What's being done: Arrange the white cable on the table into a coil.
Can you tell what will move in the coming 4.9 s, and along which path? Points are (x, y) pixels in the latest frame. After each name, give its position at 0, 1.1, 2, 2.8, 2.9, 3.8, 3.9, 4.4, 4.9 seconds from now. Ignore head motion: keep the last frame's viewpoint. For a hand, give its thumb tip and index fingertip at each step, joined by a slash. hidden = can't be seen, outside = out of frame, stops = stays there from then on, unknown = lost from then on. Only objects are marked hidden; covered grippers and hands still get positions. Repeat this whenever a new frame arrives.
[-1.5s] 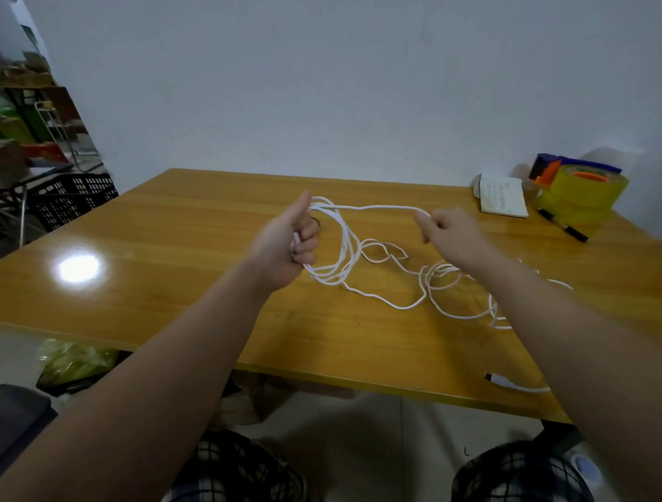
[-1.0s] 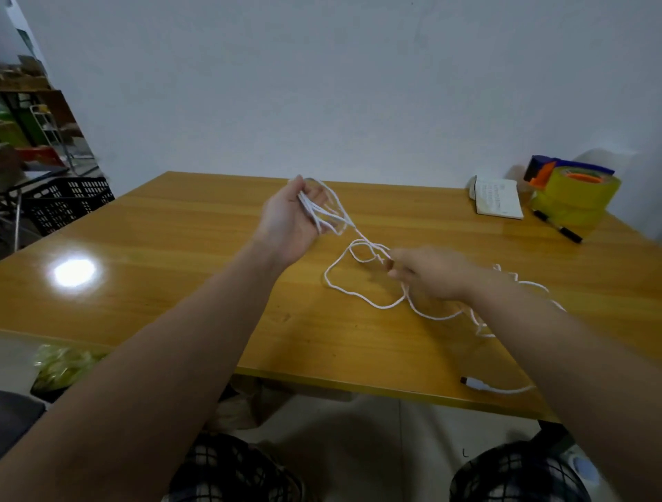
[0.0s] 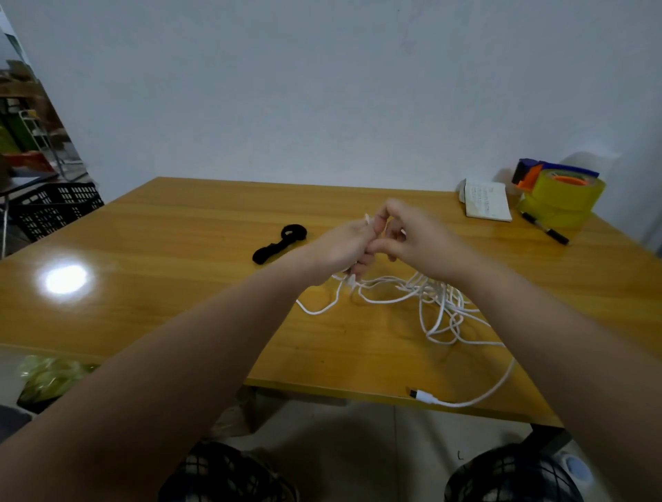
long white cable: (426, 290) (353, 283) (365, 264) (378, 290) (383, 289) (377, 287) (372, 285) (363, 281) (386, 300)
left hand: (382, 222)/(378, 248) (315, 190)/(303, 219) (346, 185)/(327, 217) (350, 199)/(345, 233) (347, 201)/(351, 234) (355, 210)/(345, 238) (347, 203)/(335, 231) (328, 212)/(300, 239) (332, 167)/(340, 179)
right hand: (364, 247)/(377, 232) (341, 269)/(349, 260) (357, 236)/(358, 235) (377, 208)/(392, 254) (380, 207)/(399, 245) (353, 233)/(362, 250) (361, 261)/(364, 250) (401, 233)/(414, 251) (377, 267)/(373, 261)

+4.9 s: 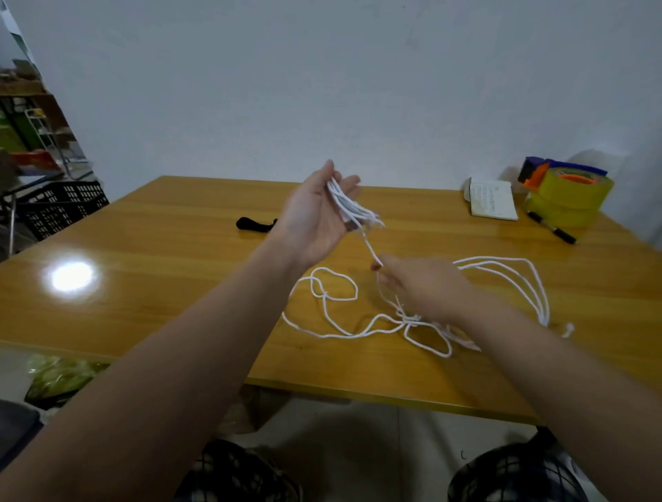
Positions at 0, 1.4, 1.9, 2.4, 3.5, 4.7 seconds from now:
long white cable: (391, 300) (404, 303) (412, 304) (418, 312) (380, 275) (444, 249)
left hand: (337, 166)/(344, 179) (388, 204)/(386, 226) (383, 213)/(381, 235) (392, 205)/(386, 227) (392, 224)/(383, 242) (248, 115)/(264, 144)
right hand: (381, 267)/(377, 261) (381, 269)/(400, 261) (397, 261)/(394, 263) (387, 253)/(381, 258) (391, 245)/(390, 237) (463, 268)/(474, 221)

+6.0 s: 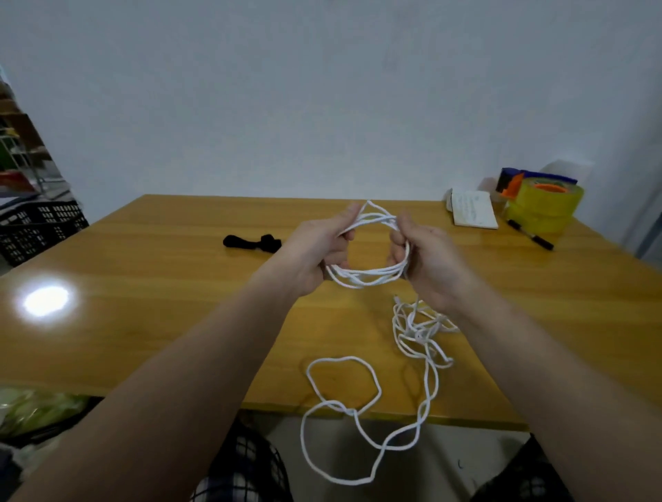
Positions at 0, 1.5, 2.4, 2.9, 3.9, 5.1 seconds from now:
long white cable: (385, 277) (404, 264) (407, 306) (413, 297) (402, 295) (351, 293)
left hand: (359, 201)/(350, 235) (286, 184)/(291, 202) (380, 222)/(379, 252) (407, 257)/(392, 264) (283, 211)/(283, 234) (320, 169)/(324, 195)
right hand: (394, 209)/(397, 240) (396, 286)/(412, 284) (375, 272)/(381, 269) (395, 276)/(379, 219) (423, 245)/(481, 273) (324, 263)/(325, 227)

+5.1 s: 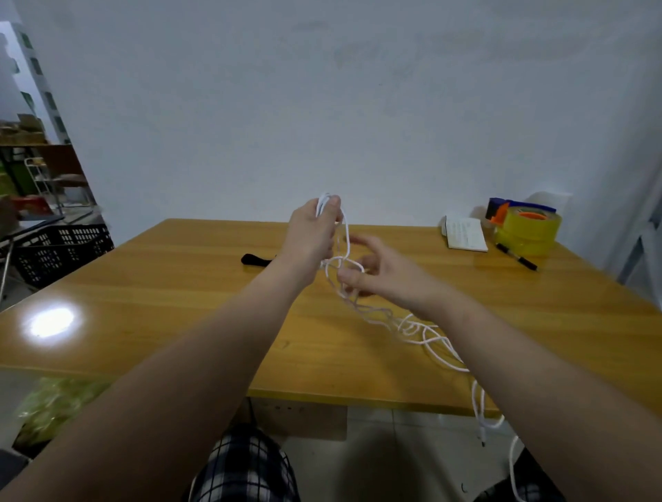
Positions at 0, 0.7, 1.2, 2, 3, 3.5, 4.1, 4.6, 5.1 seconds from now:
long white cable: (357, 295) (381, 316) (390, 334) (379, 294) (392, 294) (389, 312) (431, 325) (369, 317) (423, 342)
left hand: (332, 197)/(336, 217) (330, 212)/(327, 232) (350, 222)/(344, 244) (355, 216)/(350, 247) (318, 201)/(323, 209) (345, 223)/(354, 230) (344, 253)/(338, 272) (352, 247)/(350, 268) (348, 243)/(356, 259)
right hand: (336, 269)/(336, 243) (373, 222)/(379, 232) (344, 263)/(351, 253) (366, 239)/(375, 263) (375, 277)/(369, 277) (362, 277)/(353, 281) (445, 268)/(434, 274) (390, 223)/(371, 234) (370, 259)/(360, 261)

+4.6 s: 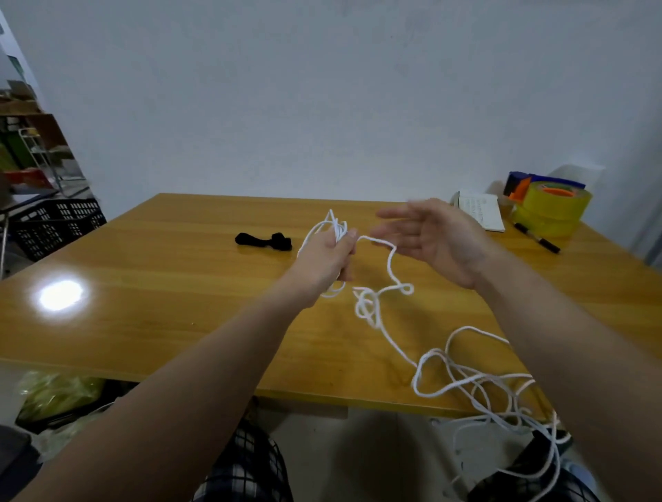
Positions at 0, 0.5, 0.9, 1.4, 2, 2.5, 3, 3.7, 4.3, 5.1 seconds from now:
long white cable: (372, 308) (434, 340) (438, 337) (433, 340) (386, 286) (347, 259) (345, 262) (475, 351) (418, 318) (383, 302)
left hand: (355, 228)/(351, 253) (349, 224)/(358, 243) (365, 229)/(368, 252) (403, 219)/(384, 268) (378, 225)/(354, 261) (329, 196)/(332, 228) (343, 223)/(348, 230) (382, 248)/(361, 282) (400, 246)/(375, 282) (363, 232)/(365, 261)
right hand: (400, 201)/(377, 214) (374, 244)/(363, 245) (383, 232)/(388, 248) (385, 224)/(386, 236) (410, 234)/(402, 248) (381, 278)/(394, 276) (369, 298)/(342, 296) (401, 262)/(400, 264) (412, 221)/(375, 237) (397, 244)/(384, 265)

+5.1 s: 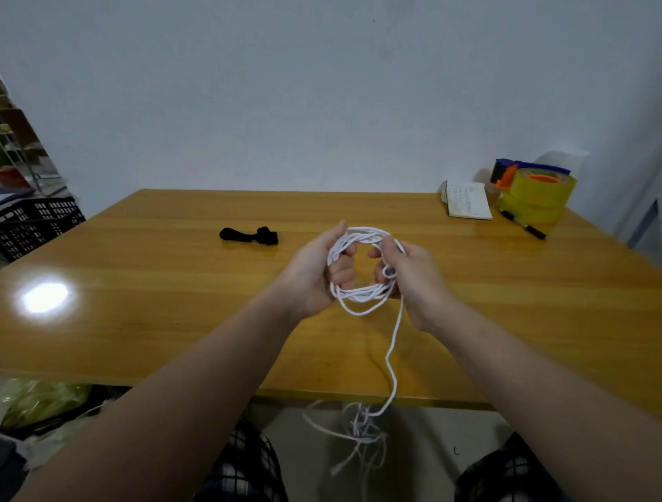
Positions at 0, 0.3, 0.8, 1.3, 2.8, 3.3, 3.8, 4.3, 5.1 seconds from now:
long white cable: (370, 294) (379, 287) (355, 264) (357, 270) (342, 265) (368, 286) (369, 292) (365, 273) (318, 203)
left hand: (348, 223)/(350, 253) (362, 234)/(383, 244) (337, 201)/(325, 230) (333, 202)/(312, 236) (359, 227)/(350, 242) (374, 200)/(358, 243) (357, 214)/(348, 256) (358, 212)/(337, 237) (289, 147)/(318, 158)
right hand: (383, 234)/(371, 256) (390, 210)/(382, 240) (363, 230)/(365, 242) (381, 219)/(397, 223) (355, 229)/(358, 225) (357, 218)/(358, 226) (357, 267)/(375, 268) (363, 246)/(363, 251) (370, 241)/(365, 246)

